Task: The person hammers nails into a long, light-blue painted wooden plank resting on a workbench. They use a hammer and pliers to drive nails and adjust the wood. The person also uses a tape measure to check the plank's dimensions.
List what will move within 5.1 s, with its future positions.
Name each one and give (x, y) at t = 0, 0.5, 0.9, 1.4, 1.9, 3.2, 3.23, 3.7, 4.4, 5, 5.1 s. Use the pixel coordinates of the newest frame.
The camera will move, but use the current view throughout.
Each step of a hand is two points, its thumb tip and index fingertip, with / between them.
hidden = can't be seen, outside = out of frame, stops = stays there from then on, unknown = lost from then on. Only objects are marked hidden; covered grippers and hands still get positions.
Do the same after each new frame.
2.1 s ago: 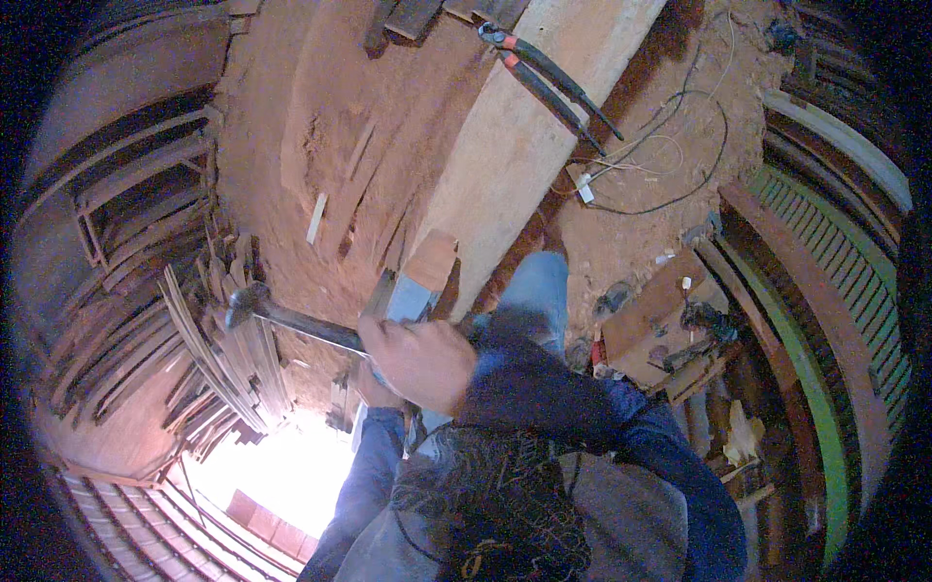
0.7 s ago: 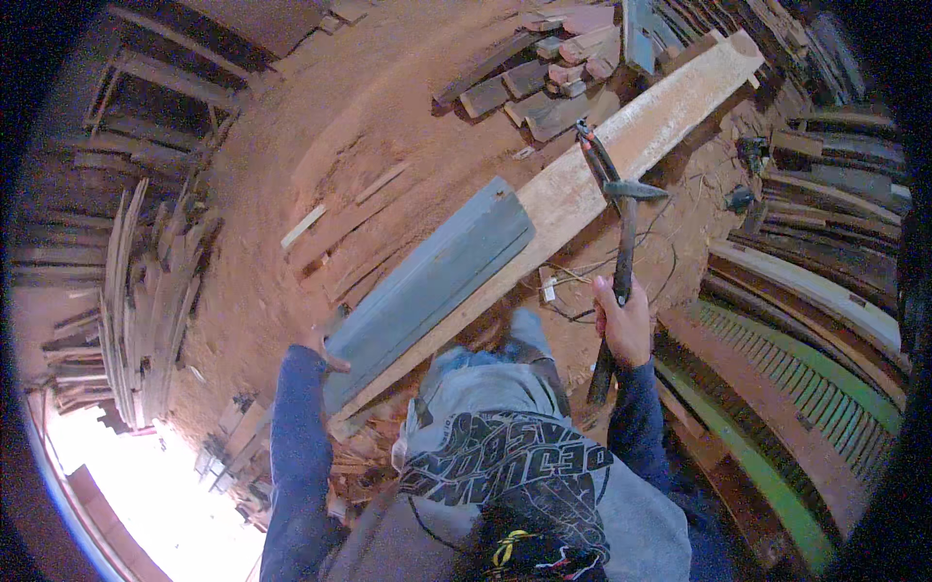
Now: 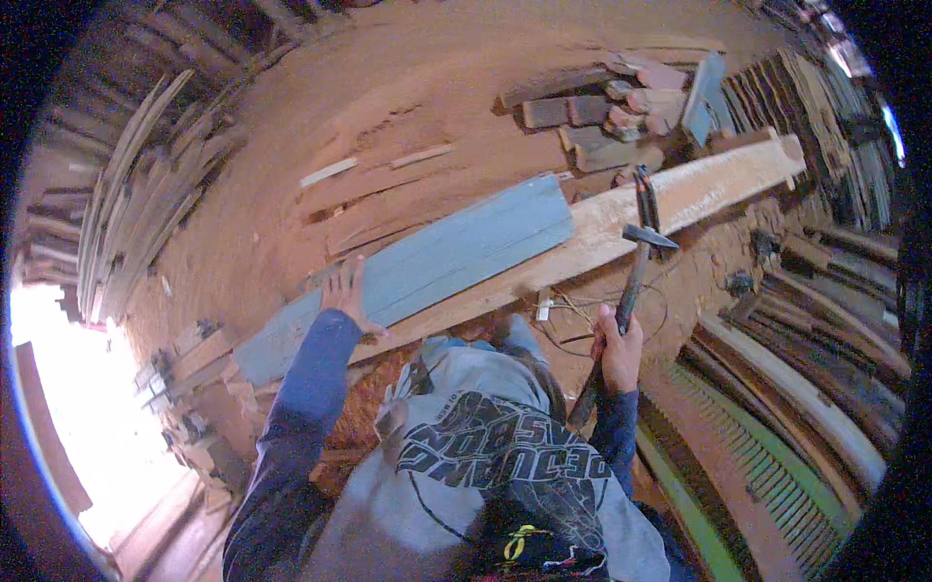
hammer with dark handle: (629, 298) (624, 304) (600, 275) (534, 269) (504, 276) (666, 215) (665, 217) (658, 232) stops
light-blue painted wooden plank: (415, 271) (427, 288) (424, 303) (442, 283) stops
long dark metal nail: hidden hidden hidden hidden (459, 307) hidden hidden (434, 313) (446, 425) (492, 476) (509, 487)
left hand: (379, 333)/(360, 259) (408, 338)/(400, 269) (417, 346)/(409, 277) (511, 326)/(506, 300) (461, 329)/(461, 320) (395, 333)/(395, 358) (393, 331)/(395, 355) (437, 317)/(442, 307) (433, 411)/(438, 406) (453, 255)/(456, 204) (450, 249)/(456, 196)
right hand: (604, 307)/(604, 322) (603, 308)/(604, 325) (579, 290)/(587, 300) (521, 296)/(530, 297) (489, 313)/(501, 293) (662, 237)/(675, 230) (661, 239)/(673, 231) (609, 275)/(617, 266) (454, 445)/(453, 441) (502, 480)/(495, 477) (504, 478)/(498, 476)

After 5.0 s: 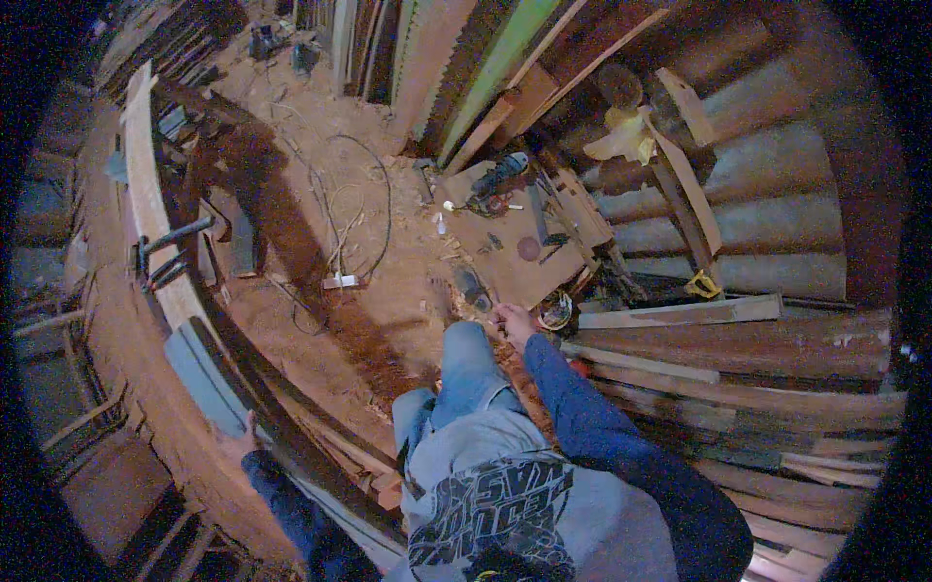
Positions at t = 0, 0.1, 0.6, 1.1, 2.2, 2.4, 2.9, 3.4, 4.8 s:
red and black tape measure: (495, 205) (495, 205) (495, 205) hidden (304, 345) (237, 363) (194, 391) (183, 382) (192, 378)
long dark metal nail: (492, 319) (516, 285) (519, 233) hidden hidden hidden hidden hidden hidden
left hand: (250, 417)/(213, 423) (253, 417)/(209, 423) (251, 441)/(214, 453) (262, 453)/(234, 461) (283, 355)/(256, 341) (257, 359)/(247, 337) (202, 391)/(200, 388) (182, 381)/(181, 385) (184, 379)/(184, 381)
right hand: (498, 304)/(493, 314) (503, 295)/(501, 304) (511, 232)/(512, 238) (491, 207)/(495, 209) (324, 352)/(305, 336) (257, 368)/(239, 351) (225, 334)/(230, 326) (230, 330)/(237, 322) (239, 326)/(247, 319)

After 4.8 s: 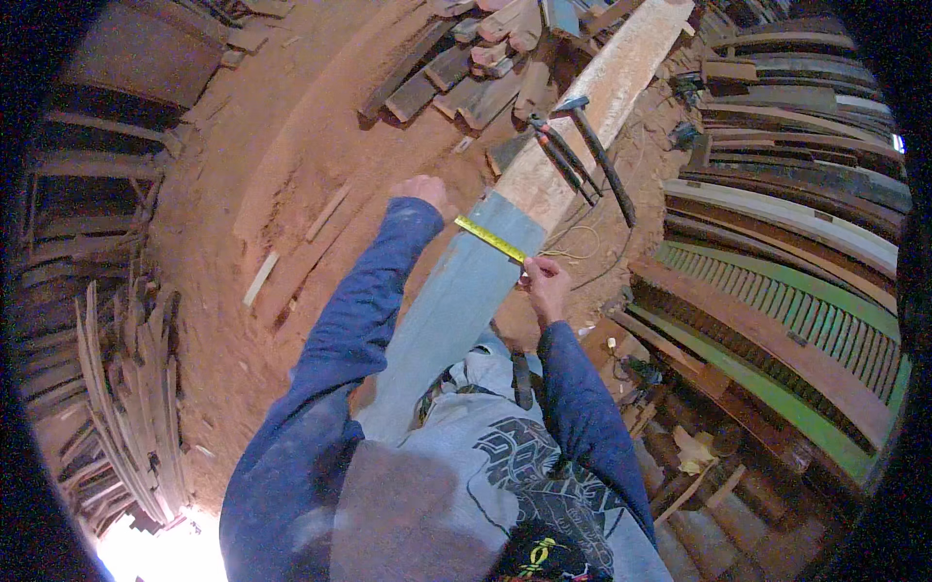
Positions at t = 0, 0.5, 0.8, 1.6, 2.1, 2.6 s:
red and black tape measure: (444, 212) (485, 267) (563, 324) (596, 416) hidden hidden
left hand: (446, 207)/(432, 197) (505, 280)/(482, 268) (559, 299)/(549, 295) (460, 263)/(420, 209) (387, 195)/(355, 171) (386, 228)/(343, 197)
right hand: (526, 261)/(530, 262) (540, 290)/(539, 287) (556, 322)/(558, 299) (612, 408)/(603, 407) (576, 405)/(583, 409) (586, 374)/(595, 380)

